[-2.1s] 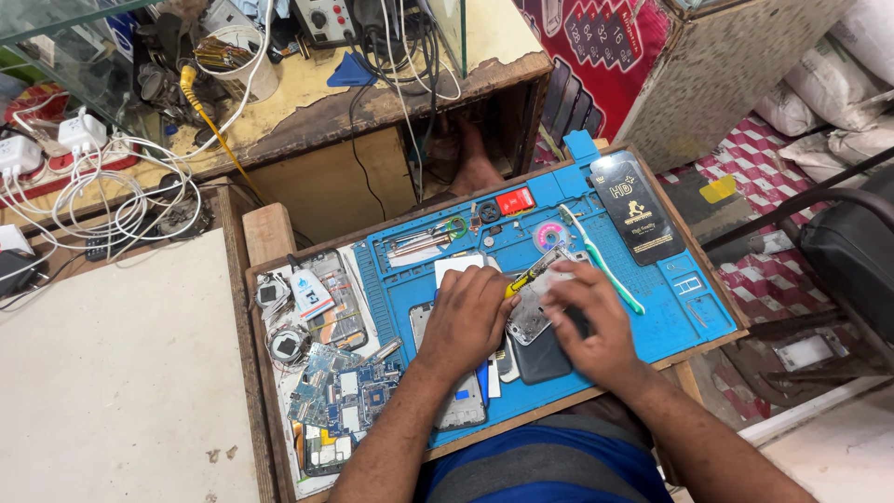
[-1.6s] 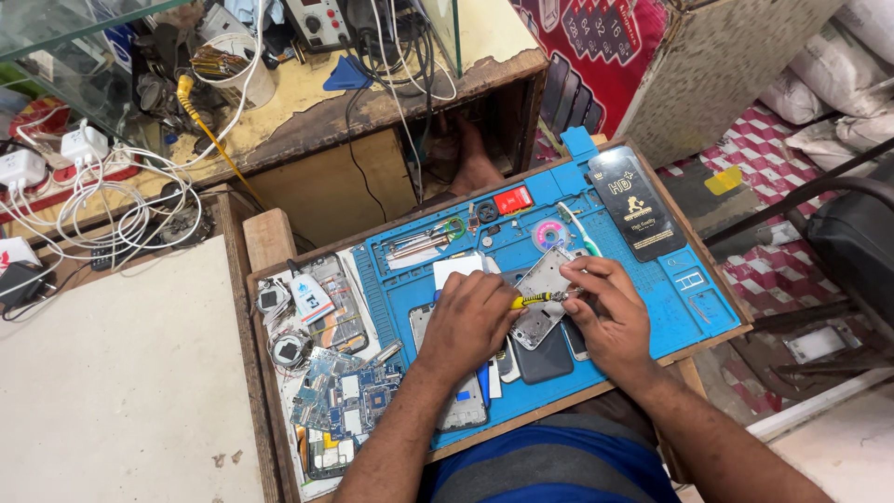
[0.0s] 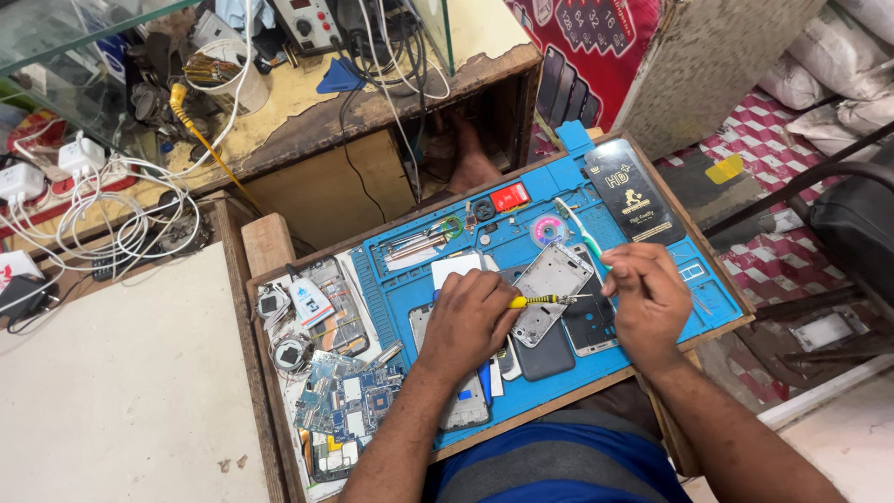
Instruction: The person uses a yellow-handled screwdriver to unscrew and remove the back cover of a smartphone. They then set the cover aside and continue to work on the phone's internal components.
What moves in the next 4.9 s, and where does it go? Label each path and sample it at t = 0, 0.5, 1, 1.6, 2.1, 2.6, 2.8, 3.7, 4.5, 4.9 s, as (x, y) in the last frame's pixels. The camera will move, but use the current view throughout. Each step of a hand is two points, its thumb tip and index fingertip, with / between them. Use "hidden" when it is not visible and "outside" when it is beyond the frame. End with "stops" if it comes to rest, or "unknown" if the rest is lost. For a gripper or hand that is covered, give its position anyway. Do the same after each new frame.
yellow-handled screwdriver: (525, 300) (530, 300) (529, 298) (532, 299) (515, 281) (512, 279) stops
silver phone mid-frame: (549, 295) (549, 295) (549, 295) (549, 295) (539, 293) (542, 287) (541, 284) (703, 203) (728, 181) (709, 187)
left hand: (522, 313)/(515, 300) (523, 310)/(517, 299) (524, 311)/(517, 296) (530, 316)/(524, 296) (516, 296)/(505, 283) (513, 293)/(504, 279) stops
right hand: (618, 264)/(606, 261) (755, 220)/(831, 188) (715, 212)/(723, 219) (586, 274)/(589, 241) (545, 330)/(550, 291) (528, 354)/(527, 334) (537, 345)/(540, 333) (728, 208)/(728, 214) (783, 205)/(778, 197) (761, 207)/(755, 201)

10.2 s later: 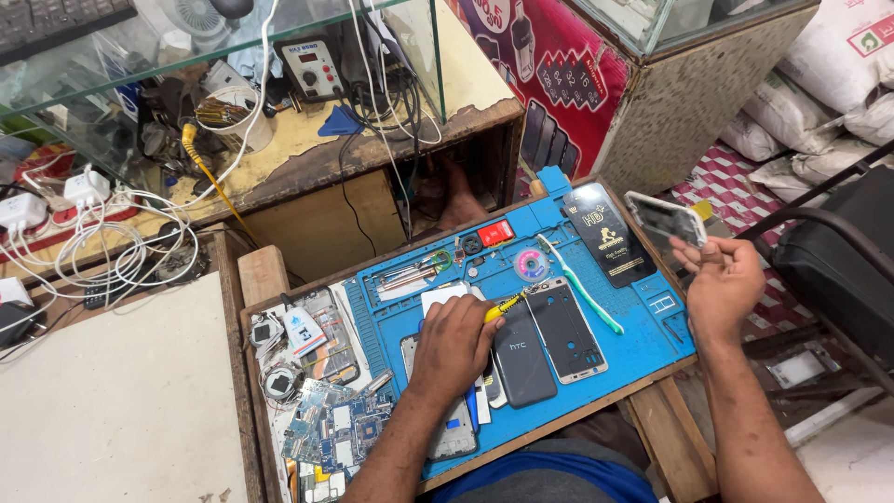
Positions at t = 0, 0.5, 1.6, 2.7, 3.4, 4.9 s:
yellow-handled screwdriver: (497, 310) (500, 308) (503, 306) (471, 283) (508, 309) (598, 325)
silver phone mid-frame: (665, 219) (680, 213) (672, 207) (496, 273) (519, 306) (487, 284)
left hand: (503, 321)/(493, 310) (504, 317)/(494, 307) (507, 315)/(498, 305) (478, 291)/(484, 282) (517, 320)/(510, 307) (454, 287)/(448, 278)
right hand: (707, 239)/(703, 240) (727, 240)/(724, 243) (696, 248)/(699, 245) (551, 297)/(543, 289) (531, 314)/(530, 282) (570, 301)/(556, 281)

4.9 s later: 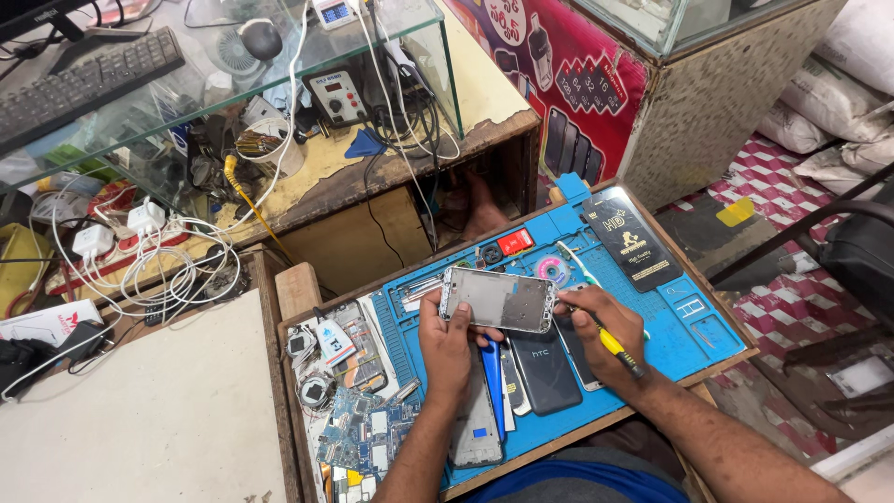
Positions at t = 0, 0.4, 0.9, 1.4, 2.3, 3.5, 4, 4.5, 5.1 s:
yellow-handled screwdriver: (608, 338) (613, 341) (610, 342) (605, 325) (549, 362) (557, 345) (554, 348) (550, 352) (551, 344)
silver phone mid-frame: (497, 299) (497, 300) (496, 300) (494, 298) (489, 313) stops
right hand: (577, 314)/(563, 294) (581, 308)/(565, 297) (577, 306)/(564, 304) (569, 313)/(574, 295) (526, 357)/(517, 341) (530, 346)/(521, 332) stops

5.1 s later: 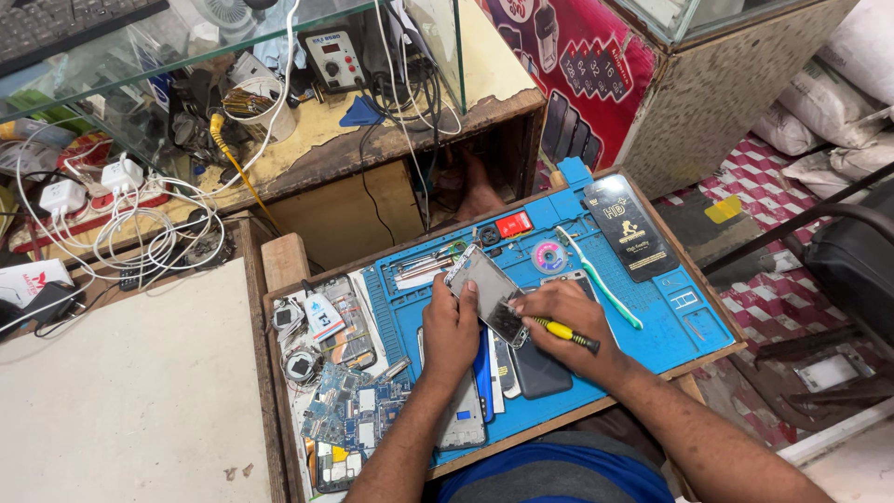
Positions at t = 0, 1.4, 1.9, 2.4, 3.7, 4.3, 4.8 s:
yellow-handled screwdriver: (555, 328) (551, 334) (550, 334) (546, 346) (544, 343) (562, 353) (577, 298)
right hand: (529, 328)/(518, 313) (526, 332)/(515, 319) (526, 329)/(515, 314) (522, 342)/(508, 325) (516, 348)/(505, 334) (534, 363)/(525, 353) (552, 289)/(538, 266)

